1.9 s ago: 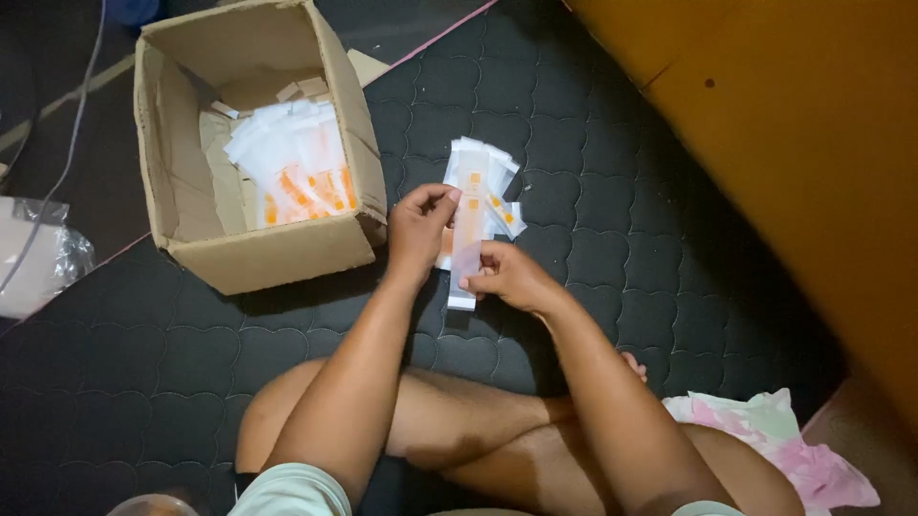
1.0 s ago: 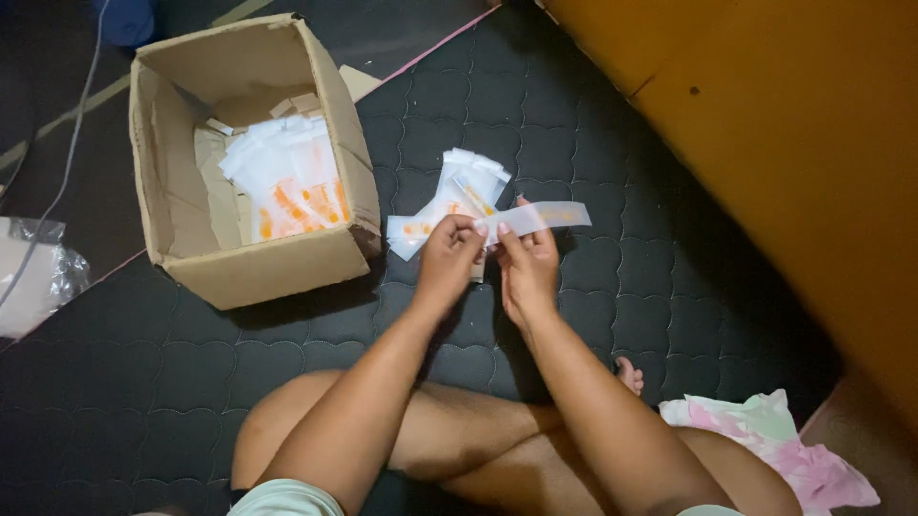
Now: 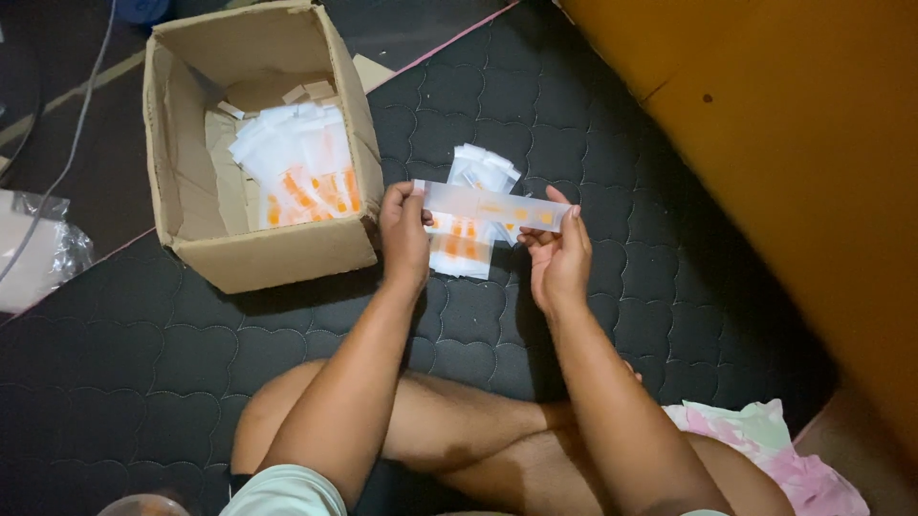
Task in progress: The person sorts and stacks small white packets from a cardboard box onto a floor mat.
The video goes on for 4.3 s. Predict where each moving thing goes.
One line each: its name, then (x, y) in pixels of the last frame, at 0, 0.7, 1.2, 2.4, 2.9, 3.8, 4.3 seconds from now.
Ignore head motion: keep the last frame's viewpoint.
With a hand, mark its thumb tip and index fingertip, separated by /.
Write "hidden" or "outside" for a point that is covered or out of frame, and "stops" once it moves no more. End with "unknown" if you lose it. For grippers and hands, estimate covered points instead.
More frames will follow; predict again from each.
left hand: (417, 192)/(423, 187) (421, 194)/(428, 191) (421, 193)/(427, 190) (422, 185)/(426, 177) (438, 190)/(418, 173) stops
right hand: (579, 207)/(555, 188) (584, 209)/(560, 188) (582, 206)/(560, 187) (577, 203)/(572, 199) (561, 206)/(567, 193) (566, 212)/(576, 192) (548, 220)/(541, 213)

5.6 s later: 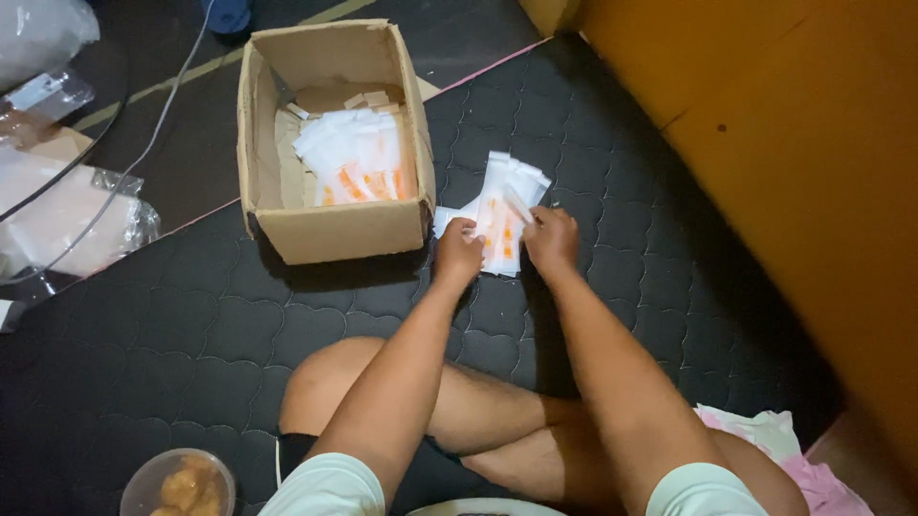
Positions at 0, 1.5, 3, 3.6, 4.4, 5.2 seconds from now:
translucent white packet with orange print: hidden hidden hidden (334, 145) (524, 231) (517, 218)
left hand: (479, 238)/(473, 229) (408, 333)/(409, 314) (318, 201)/(327, 203) (318, 202)/(324, 191) (489, 226)/(484, 223) (485, 220)/(479, 224)
right hand: (531, 226)/(531, 215) outside/(781, 504) (361, 204)/(375, 187) (370, 160)/(365, 152) (562, 242)/(549, 229) (553, 228)/(548, 231)

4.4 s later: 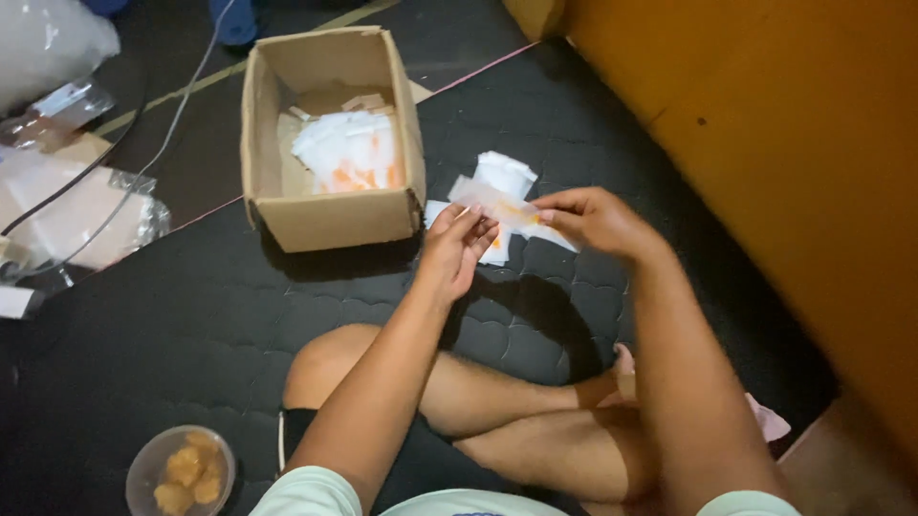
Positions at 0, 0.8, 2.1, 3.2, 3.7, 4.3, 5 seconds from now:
left hand: (476, 206)/(472, 206) (475, 206)/(471, 211) (472, 202)/(471, 206) (476, 207)/(479, 207) (499, 218)/(502, 211) (501, 229)/(501, 220) (499, 233)/(503, 215)
right hand: (545, 222)/(533, 211) (541, 213)/(536, 217) (565, 216)/(558, 229) (539, 219)/(543, 196) (521, 212)/(523, 211) (528, 204)/(525, 192) (532, 203)/(531, 185)

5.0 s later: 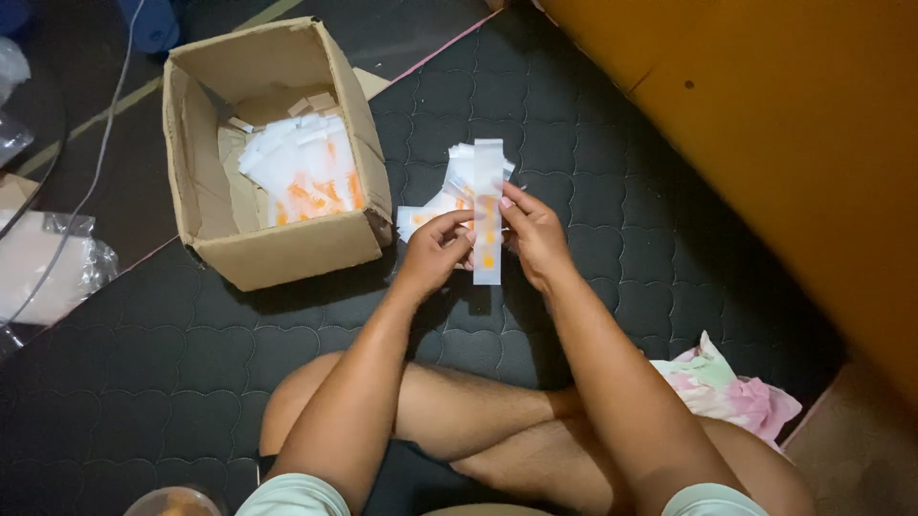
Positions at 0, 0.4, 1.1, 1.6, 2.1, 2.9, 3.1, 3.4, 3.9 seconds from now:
translucent white packet with orange print: (488, 212) (487, 211) (477, 215) (515, 197) (510, 194) (507, 195) stops
left hand: (470, 236)/(474, 215) (469, 237)/(473, 215) (456, 227)/(464, 211) (462, 221)/(458, 215) (437, 213)/(439, 208) (433, 208)/(434, 202) stops
right hand: (502, 202)/(499, 180) (501, 202)/(500, 179) (485, 214)/(483, 197) (504, 205)/(509, 196) (539, 198)/(530, 197) (557, 199)/(545, 202) (558, 199)/(547, 201) (557, 201)/(545, 205) (561, 193)/(559, 192)

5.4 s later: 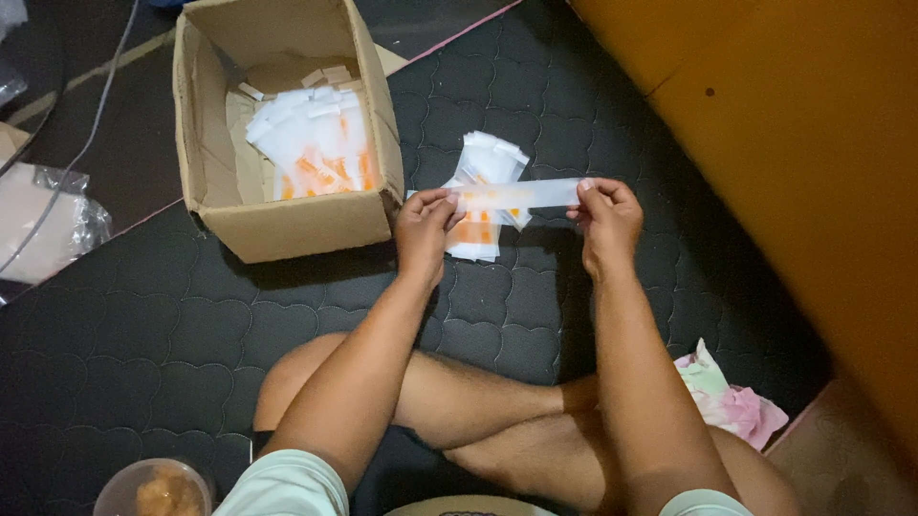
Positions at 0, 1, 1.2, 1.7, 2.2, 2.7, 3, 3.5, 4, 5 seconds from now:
translucent white packet with orange print: (516, 195) (520, 194) (520, 195) (494, 221) (491, 235) (477, 241) (475, 241) (472, 241) (472, 240) (505, 202)
left hand: (452, 199)/(444, 192) (453, 197)/(447, 190) (454, 196)/(448, 188) (461, 193)/(461, 176) (479, 208)/(480, 206) (465, 201)/(467, 199) (464, 201)/(467, 198) (463, 201)/(466, 198) (462, 198)/(464, 196) (440, 198)/(441, 195)
right hand: (587, 183)/(594, 181) (590, 183)/(595, 182) (595, 181)/(599, 174) (491, 235)/(492, 228) (487, 224)/(491, 222) (471, 292)/(467, 274) (465, 293)/(462, 277) (465, 293)/(461, 277) (466, 292)/(463, 276) (578, 199)/(567, 184)

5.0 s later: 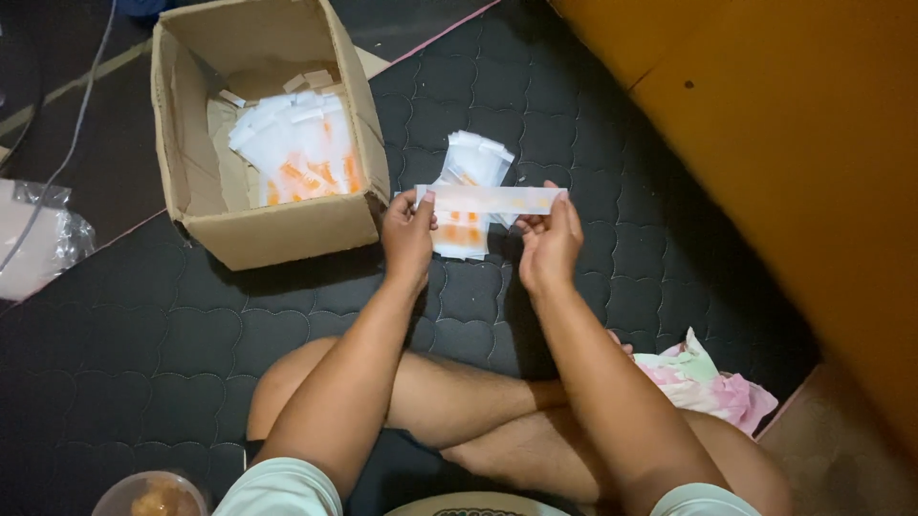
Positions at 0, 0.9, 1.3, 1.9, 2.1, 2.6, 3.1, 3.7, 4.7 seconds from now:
right hand: (564, 194)/(553, 180) (567, 196)/(552, 191) (566, 196)/(553, 191) (565, 192)/(558, 189) (567, 192)/(561, 188) (551, 196)/(547, 198) (555, 203)/(559, 193) stops

